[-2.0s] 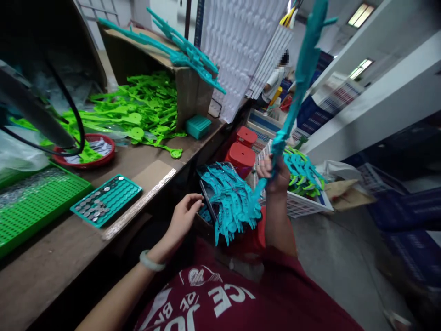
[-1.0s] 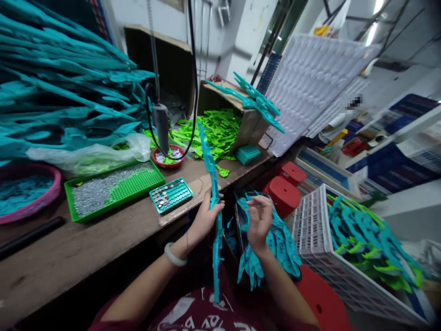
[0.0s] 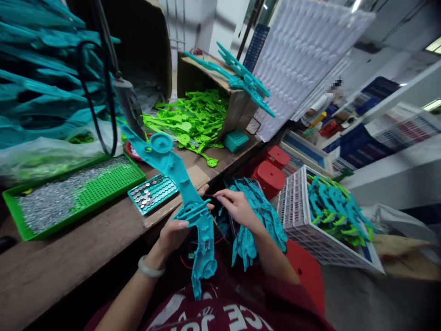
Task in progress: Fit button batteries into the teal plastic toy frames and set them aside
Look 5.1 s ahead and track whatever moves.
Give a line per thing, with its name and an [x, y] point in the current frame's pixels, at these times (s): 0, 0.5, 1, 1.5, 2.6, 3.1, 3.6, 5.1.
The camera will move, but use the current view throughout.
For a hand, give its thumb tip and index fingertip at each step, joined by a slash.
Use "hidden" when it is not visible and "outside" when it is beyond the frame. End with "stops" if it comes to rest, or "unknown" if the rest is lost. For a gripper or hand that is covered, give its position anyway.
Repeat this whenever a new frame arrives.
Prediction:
teal plastic toy frame: [194, 208] [187, 207] [183, 202] [180, 208] [185, 210] [186, 207] [185, 206] [173, 200]
left hand: [190, 222]/[203, 195] [184, 217]/[195, 198] [184, 210]/[190, 194] [180, 220]/[176, 202] [187, 219]/[186, 204] [186, 215]/[181, 201] [186, 215]/[181, 203] [176, 208]/[172, 199]
right hand: [219, 196]/[213, 198] [204, 200]/[200, 200] [218, 193]/[213, 193] [213, 224]/[205, 221] [208, 221]/[204, 223] [202, 218]/[202, 218] [193, 217]/[191, 218] [180, 179]/[174, 178]

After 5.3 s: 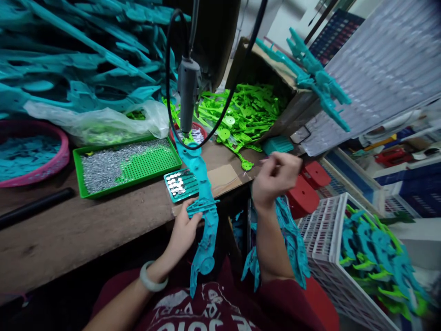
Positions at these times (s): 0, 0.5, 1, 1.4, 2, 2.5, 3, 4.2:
teal plastic toy frame: [205, 204] [188, 206] [127, 233] [110, 213] [125, 193] [128, 188] [130, 185] [126, 183]
left hand: [202, 210]/[198, 200] [184, 219]/[188, 214] [162, 233]/[168, 234] [148, 219]/[155, 221] [142, 199]/[162, 210] [143, 191]/[162, 201] [148, 191]/[166, 193] [147, 186]/[160, 196]
right hand: [276, 160]/[270, 155] [248, 189]/[245, 185] [201, 168]/[200, 170] [197, 170]/[193, 172] [195, 175]/[193, 175] [171, 200]/[172, 202] [168, 217]/[152, 215] [158, 216]/[150, 217]

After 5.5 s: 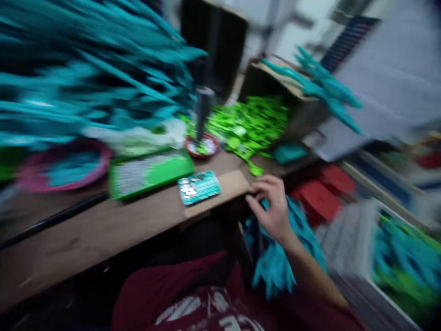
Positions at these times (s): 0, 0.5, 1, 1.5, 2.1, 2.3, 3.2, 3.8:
teal plastic toy frame: hidden hidden [344, 231] [267, 213] [253, 206] [253, 218] [252, 226] [251, 227]
right hand: [253, 193]/[255, 185] [319, 240]/[325, 243] [337, 248]/[340, 248] [279, 234]/[283, 217] [241, 186]/[245, 183] [245, 185]/[245, 189] [252, 174]/[247, 162] [241, 171]/[237, 166]

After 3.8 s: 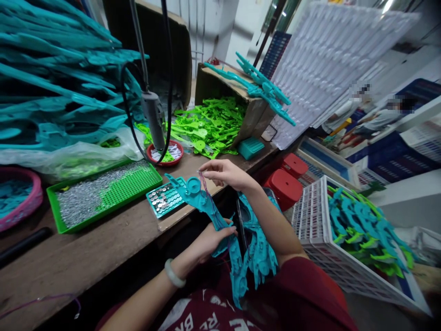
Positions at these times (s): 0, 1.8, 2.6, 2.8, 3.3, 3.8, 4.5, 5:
teal plastic toy frame: [222, 228] [167, 197] [189, 226] [175, 227] [166, 228] [171, 229] [172, 231] [170, 215]
left hand: [240, 225]/[236, 226] [188, 197]/[189, 189] [199, 213]/[207, 206] [184, 208]/[191, 204] [175, 214]/[175, 208] [175, 216]/[177, 211] [181, 236]/[179, 231] [176, 222]/[178, 218]

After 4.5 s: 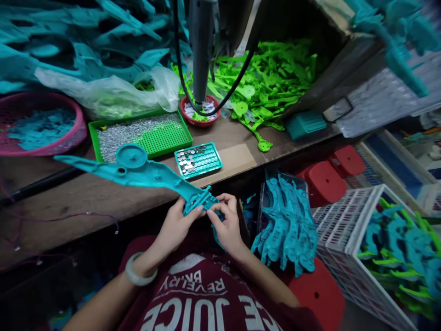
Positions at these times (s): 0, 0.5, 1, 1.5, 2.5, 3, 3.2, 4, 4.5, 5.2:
teal plastic toy frame: [195, 197] [197, 181] [192, 168] [187, 176] [191, 173] [181, 186] [182, 188] [137, 165] [131, 164] [138, 160]
left hand: [204, 204]/[202, 198] [202, 190]/[203, 185] [198, 186]/[200, 178] [197, 189]/[194, 176] [196, 186]/[192, 175] [183, 205]/[190, 196] [195, 224]/[200, 217] [173, 194]/[168, 187] [172, 196]/[166, 183] [179, 204]/[175, 178]
right hand: [210, 210]/[210, 214] [205, 192]/[206, 187] [196, 168]/[199, 169] [188, 170]/[191, 172] [202, 150]/[202, 154] [257, 167]/[255, 163] [233, 171]/[225, 169] [196, 148]/[198, 151] [187, 157]/[186, 160] [172, 196]/[161, 197]

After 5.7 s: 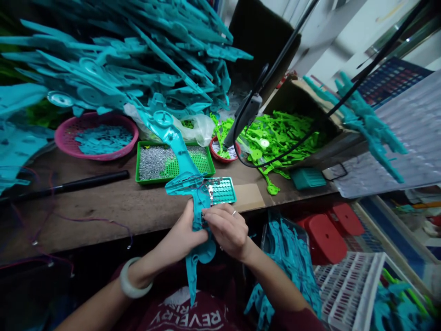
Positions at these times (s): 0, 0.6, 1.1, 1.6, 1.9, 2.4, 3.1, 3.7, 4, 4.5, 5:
teal plastic toy frame: [188, 181] [173, 180] [170, 178] [171, 180] [176, 183] [177, 182] [169, 172] [171, 176] stops
silver button battery: hidden hidden hidden hidden hidden hidden [207, 194] [196, 205] [195, 207] [193, 210] hidden
left hand: [208, 231]/[210, 200] [194, 209]/[195, 202] [189, 217]/[191, 199] [190, 212]/[195, 196] [192, 214]/[197, 197] [192, 203]/[198, 193] [185, 188]/[195, 188] [184, 197]/[194, 192] [185, 206]/[192, 195] [184, 200]/[195, 195] [186, 196]/[192, 196]
right hand: [210, 222]/[202, 215] [220, 181]/[219, 183] [199, 208]/[197, 208] [196, 219]/[189, 218] [193, 217]/[193, 219] [196, 218]/[194, 218] [213, 201]/[206, 197] [201, 209]/[194, 208] [200, 215]/[193, 213] [202, 219]/[192, 215] [190, 227]/[194, 232]

